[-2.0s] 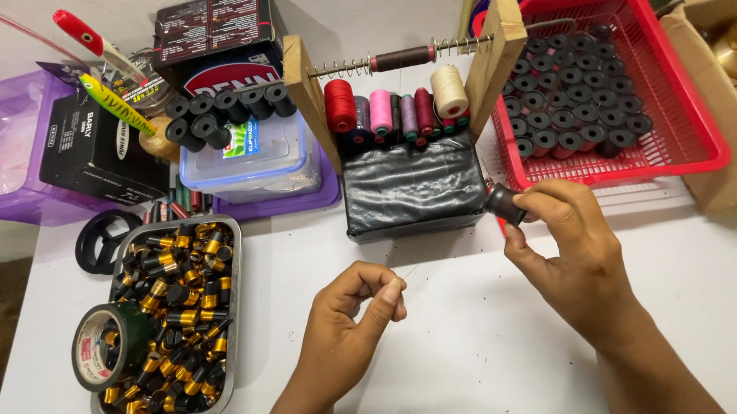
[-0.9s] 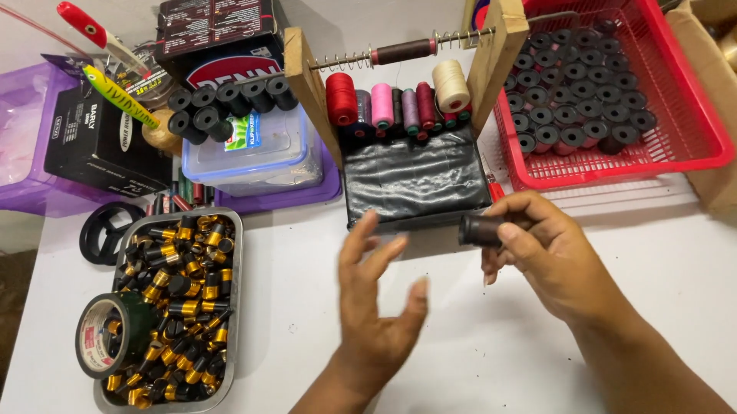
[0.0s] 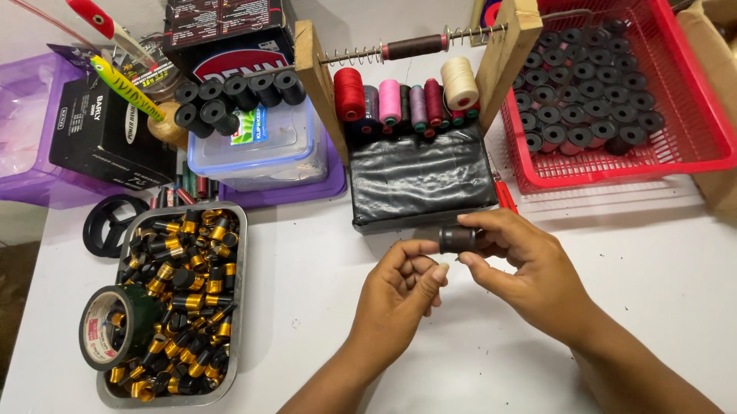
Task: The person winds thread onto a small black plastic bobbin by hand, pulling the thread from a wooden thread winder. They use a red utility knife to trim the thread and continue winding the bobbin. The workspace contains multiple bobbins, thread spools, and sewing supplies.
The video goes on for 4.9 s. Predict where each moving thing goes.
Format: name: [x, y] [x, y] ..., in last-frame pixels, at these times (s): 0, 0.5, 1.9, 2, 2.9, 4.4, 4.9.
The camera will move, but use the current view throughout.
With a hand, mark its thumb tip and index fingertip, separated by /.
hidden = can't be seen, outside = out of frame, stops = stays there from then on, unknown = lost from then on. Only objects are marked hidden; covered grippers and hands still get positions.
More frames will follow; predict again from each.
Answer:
black plastic bobbin with dark brown thread: [461, 239] [465, 237] [453, 252] [454, 245] [468, 224] [472, 221] [461, 236]
left hand: [442, 269]/[439, 250] [444, 268]/[449, 273] [400, 258]/[404, 248] [401, 260]/[405, 250] [409, 266]/[415, 263] [417, 269]/[421, 269] [421, 271]/[426, 269]
right hand: [464, 261]/[459, 224] [473, 253]/[467, 226] [457, 277]/[452, 247] [460, 272]/[455, 237] [469, 250]/[476, 215] [474, 242]/[483, 215] [471, 248]/[466, 227]

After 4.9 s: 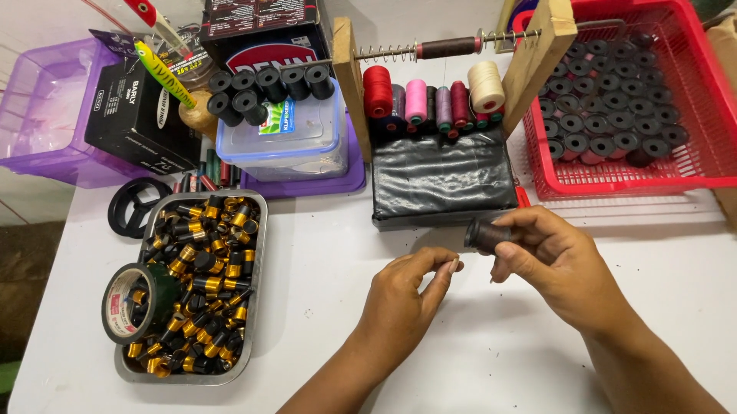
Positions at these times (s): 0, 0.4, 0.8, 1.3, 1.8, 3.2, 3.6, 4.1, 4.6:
black plastic bobbin with dark brown thread: [489, 237] [483, 247] [481, 337] [474, 273] [510, 225] [506, 226] [492, 241] [477, 315] [465, 307]
left hand: [449, 267]/[454, 266] [448, 267]/[454, 261] [432, 256]/[442, 242] [392, 251]/[396, 236] [418, 272]/[423, 265] [442, 268]/[445, 267] [441, 266]/[448, 261] [438, 262]/[445, 247] [389, 244]/[387, 226]
right hand: [500, 249]/[495, 228] [500, 256]/[490, 241] [496, 342]/[481, 324] [481, 298]/[482, 275] [508, 251]/[527, 217] [517, 245]/[519, 220] [509, 251]/[502, 234] [496, 322]/[479, 303] [476, 329]/[475, 307]

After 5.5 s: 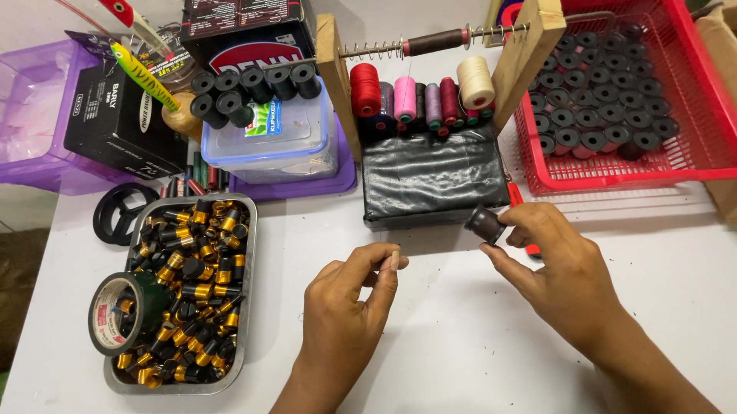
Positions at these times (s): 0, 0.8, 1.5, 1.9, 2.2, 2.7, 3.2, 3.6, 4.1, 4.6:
black plastic bobbin with dark brown thread: [486, 224] [506, 213] [510, 208] [502, 221] [491, 231] [485, 241] [467, 304] [450, 349] [456, 259] [476, 232]
left hand: [390, 265]/[396, 259] [408, 271]/[410, 271] [413, 270]/[415, 273] [421, 268]/[421, 271] [419, 269]/[420, 267] [422, 268]/[427, 265] [420, 265]/[427, 253] [378, 248]/[374, 225] [383, 260]/[380, 245] [395, 265]/[397, 265]
right hand: [489, 249]/[500, 220] [502, 239]/[527, 208] [506, 235]/[531, 203] [507, 244]/[514, 216] [506, 245]/[504, 224] [506, 251]/[496, 236] [487, 310]/[472, 292] [467, 364]/[458, 340] [463, 287]/[470, 258] [474, 255]/[490, 228]

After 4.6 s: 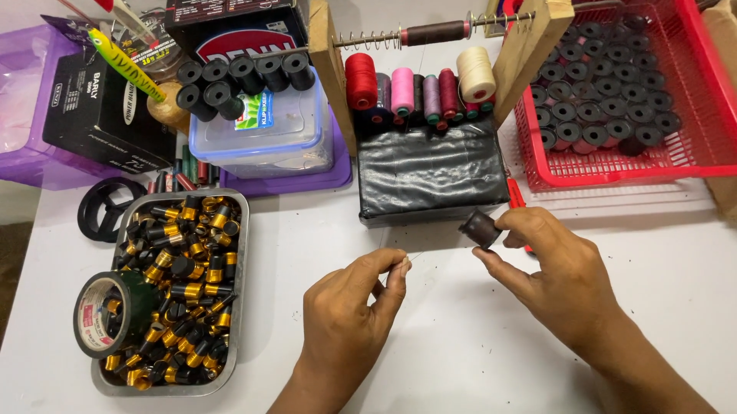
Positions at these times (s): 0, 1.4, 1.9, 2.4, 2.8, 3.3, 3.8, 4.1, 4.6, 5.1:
black plastic bobbin with dark brown thread: [481, 229] [495, 226] [479, 243] [476, 262] [488, 357] [463, 330] [465, 247] [474, 235] [498, 221] [507, 221]
left hand: [398, 264]/[401, 264] [417, 264]/[419, 266] [422, 266]/[423, 262] [427, 271]/[432, 263] [416, 273]/[435, 253] [382, 256]/[376, 235] [382, 263]/[387, 258] [387, 264]/[392, 262] [403, 266]/[403, 267] [407, 265]/[409, 265]
right hand: [479, 253]/[495, 225] [500, 249]/[517, 224] [502, 254]/[495, 238] [500, 271]/[486, 256] [515, 354]/[492, 338] [479, 346]/[477, 324] [471, 274]/[480, 248] [477, 260]/[489, 231] [495, 247]/[523, 217] [503, 247]/[531, 217]

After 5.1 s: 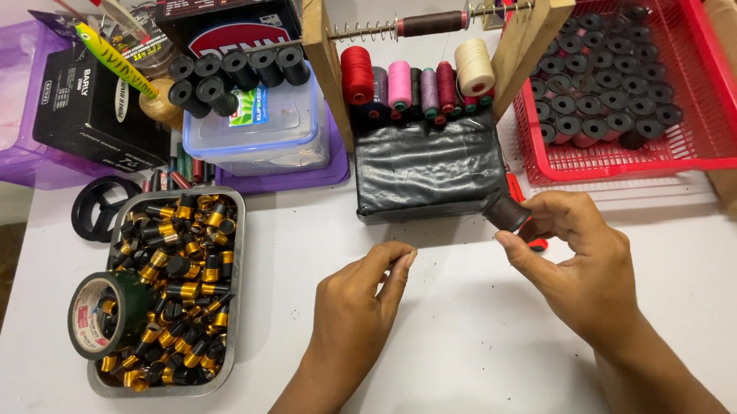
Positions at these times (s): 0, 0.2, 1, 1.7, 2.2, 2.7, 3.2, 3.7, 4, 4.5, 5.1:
black plastic bobbin with dark brown thread: [506, 214] [501, 216] [475, 238] [466, 259] [479, 232] [481, 219] [456, 263] [445, 256] [452, 260] stops
left hand: [405, 259]/[407, 259] [408, 260]/[410, 260] [418, 263]/[420, 257] [420, 264]/[425, 256] [438, 284]/[415, 224] [393, 243]/[399, 224] [445, 295]/[438, 228] [434, 271]/[434, 239] [439, 272]/[441, 242] [437, 267]/[440, 238] [436, 263]/[444, 245]
right hand: [501, 239]/[529, 209] [504, 240]/[523, 212] [502, 248]/[487, 236] [493, 261]/[477, 252] [503, 232]/[491, 229] [502, 221]/[493, 219] [476, 261]/[467, 260] [481, 260]/[462, 238] [456, 289]/[453, 235] [459, 278]/[454, 236] [460, 282]/[453, 242]

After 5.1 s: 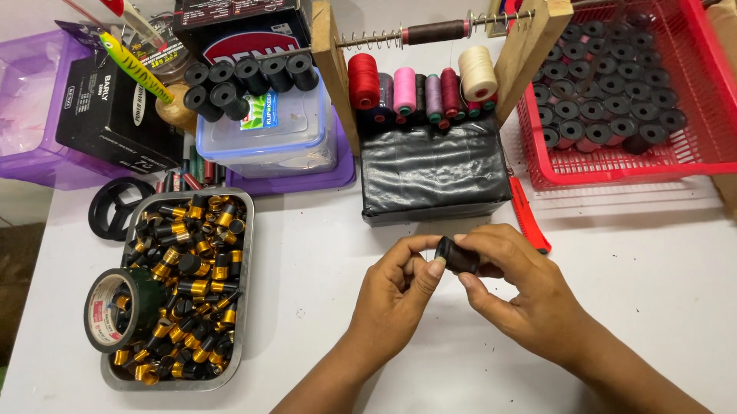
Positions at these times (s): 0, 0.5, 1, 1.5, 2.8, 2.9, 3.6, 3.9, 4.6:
black plastic bobbin with dark brown thread: [457, 256] [459, 259] [455, 258] [459, 252] [461, 255] [461, 254] [466, 252] [466, 248] [469, 247]
left hand: [441, 262]/[448, 246] [443, 266]/[445, 251] [438, 258]/[445, 255] [436, 259]/[448, 248] [438, 264]/[448, 255] [439, 265]/[448, 255] [452, 277]/[450, 258] [444, 272]/[445, 258] [444, 272]/[445, 279]
right hand: [464, 281]/[458, 242] [464, 281]/[457, 251] [463, 279]/[451, 245] [464, 273]/[455, 238] [463, 278]/[459, 240] [466, 277]/[460, 239] [471, 272]/[465, 244] [474, 272]/[472, 236] [479, 266]/[468, 239]

